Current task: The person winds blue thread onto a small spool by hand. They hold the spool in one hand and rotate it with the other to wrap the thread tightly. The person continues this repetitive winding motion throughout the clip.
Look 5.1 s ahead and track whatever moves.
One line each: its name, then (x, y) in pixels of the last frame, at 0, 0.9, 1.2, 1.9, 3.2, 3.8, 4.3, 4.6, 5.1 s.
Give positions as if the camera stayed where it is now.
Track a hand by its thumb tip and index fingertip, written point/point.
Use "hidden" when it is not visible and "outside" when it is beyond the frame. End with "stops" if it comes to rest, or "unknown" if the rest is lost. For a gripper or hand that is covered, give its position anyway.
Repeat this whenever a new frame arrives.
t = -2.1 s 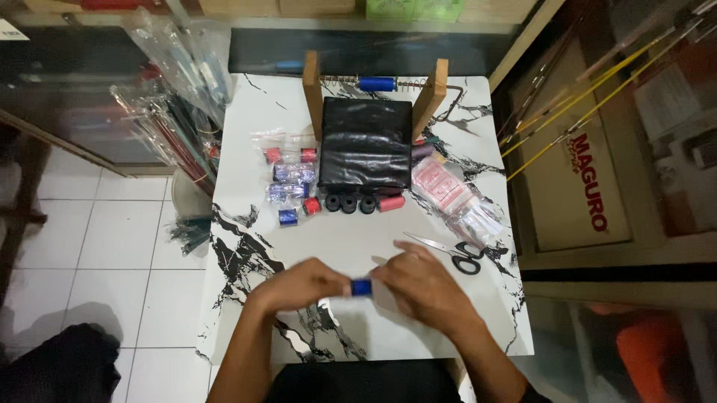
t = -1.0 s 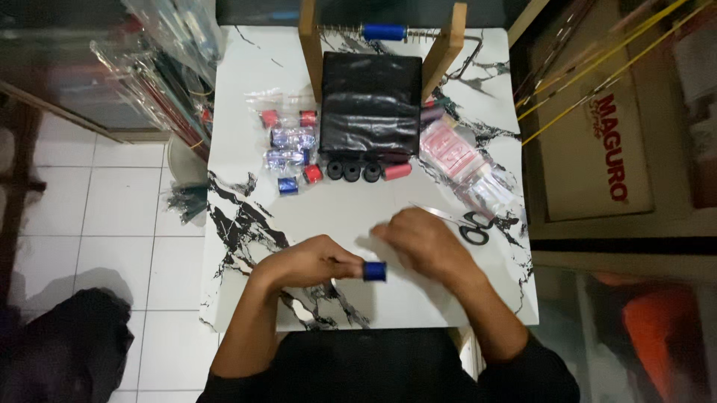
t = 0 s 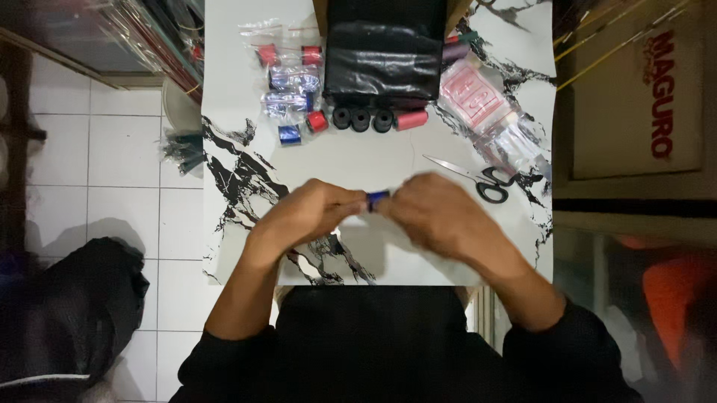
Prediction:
small spool of blue thread: (378, 200) (365, 188) (380, 219) (374, 203) (355, 182) (359, 188) (371, 195) (380, 239) (371, 214)
left hand: (360, 211)/(368, 204) (340, 200)/(358, 189) (355, 225)/(368, 222) (352, 211)/(369, 202) (336, 193)/(344, 186) (337, 197)/(349, 195) (346, 207)/(357, 202) (358, 238)/(367, 236) (347, 220)/(358, 218)
right hand: (394, 217)/(387, 215) (371, 219)/(363, 214) (390, 179)/(367, 178) (381, 197)/(371, 197) (378, 226)/(381, 231) (382, 227)/(372, 227) (385, 215)/(377, 216) (401, 187)/(387, 183) (401, 211)/(379, 210)

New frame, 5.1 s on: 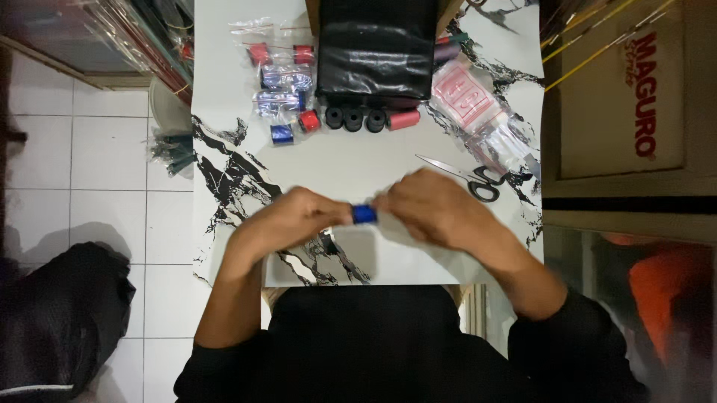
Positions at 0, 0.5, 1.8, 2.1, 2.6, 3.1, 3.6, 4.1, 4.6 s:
small spool of blue thread: (364, 214) (349, 171) (343, 161) (369, 212) (358, 198) (356, 194) (353, 187) (370, 204) (368, 213)
left hand: (341, 220)/(351, 218) (335, 184)/(341, 171) (329, 177)/(336, 167) (348, 220)/(359, 212) (344, 208)/(353, 196) (340, 205)/(350, 190) (338, 195)/(349, 187) (348, 212)/(358, 204) (348, 221)/(357, 211)
right hand: (394, 209)/(373, 209) (387, 225)/(374, 223) (379, 227)/(369, 225) (405, 161)/(393, 161) (405, 186)/(402, 167) (375, 193)/(365, 178) (386, 185)/(377, 183) (378, 182)/(372, 182) (378, 177)/(369, 177)

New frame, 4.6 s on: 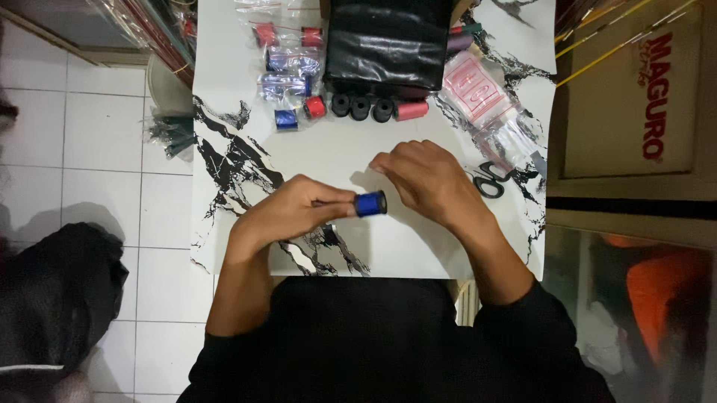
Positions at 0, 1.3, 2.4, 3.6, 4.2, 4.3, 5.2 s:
small spool of blue thread: (370, 204) (381, 222) (361, 182) (371, 157) (369, 154) (372, 163) (393, 212)
left hand: (349, 211)/(358, 202) (361, 226)/(370, 217) (340, 191)/(350, 185) (359, 168)/(362, 156) (353, 172)/(360, 158) (358, 179)/(364, 167) (384, 217)/(380, 229)
right hand: (383, 167)/(373, 167) (399, 171)/(388, 169) (375, 197)/(374, 196) (387, 204)/(378, 203) (389, 206)/(382, 205) (393, 208)/(384, 204) (409, 197)/(399, 190)

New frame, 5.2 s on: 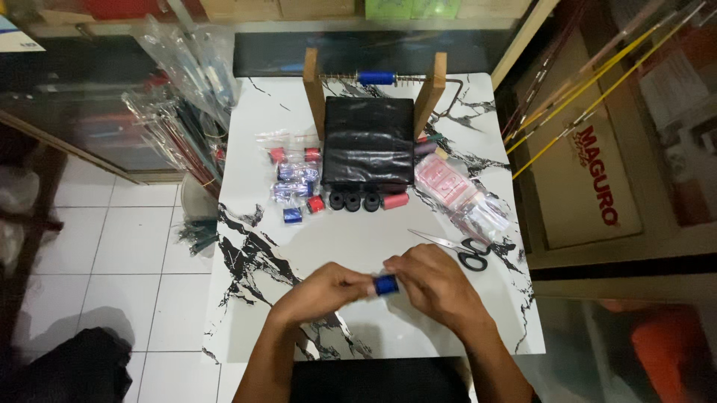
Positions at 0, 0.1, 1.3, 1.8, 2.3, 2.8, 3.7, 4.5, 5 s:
small spool of blue thread: (385, 284) (393, 297) (382, 282) (374, 263) (368, 248) (370, 251) (382, 297) (375, 281) (381, 292)
left hand: (377, 289)/(375, 301) (382, 301)/(371, 315) (372, 289)/(371, 299) (358, 269)/(366, 267) (359, 256)/(365, 247) (359, 260)/(367, 252) (365, 301)/(377, 292) (358, 293)/(368, 283) (361, 304)/(370, 291)
right hand: (397, 270)/(387, 264) (394, 261)/(388, 253) (393, 274)/(383, 271) (386, 281)/(380, 281) (383, 281)/(375, 281) (382, 280)/(375, 279) (393, 253)/(385, 251) (393, 309)/(394, 317) (400, 323)/(394, 327)

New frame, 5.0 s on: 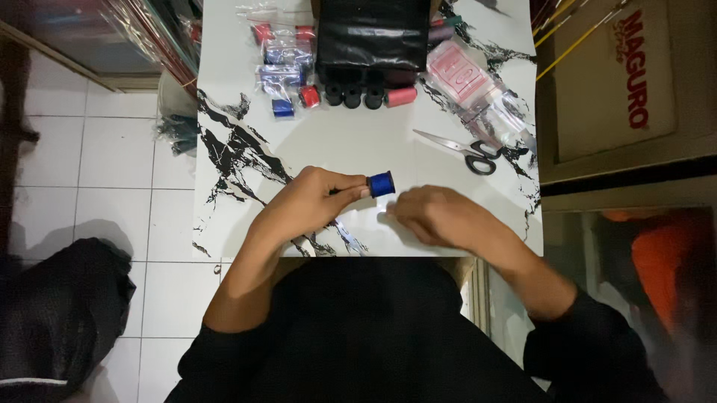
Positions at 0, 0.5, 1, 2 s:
right hand: (399, 220)/(393, 224) (400, 226)/(392, 227) (397, 215)/(388, 218) (392, 166)/(373, 164)

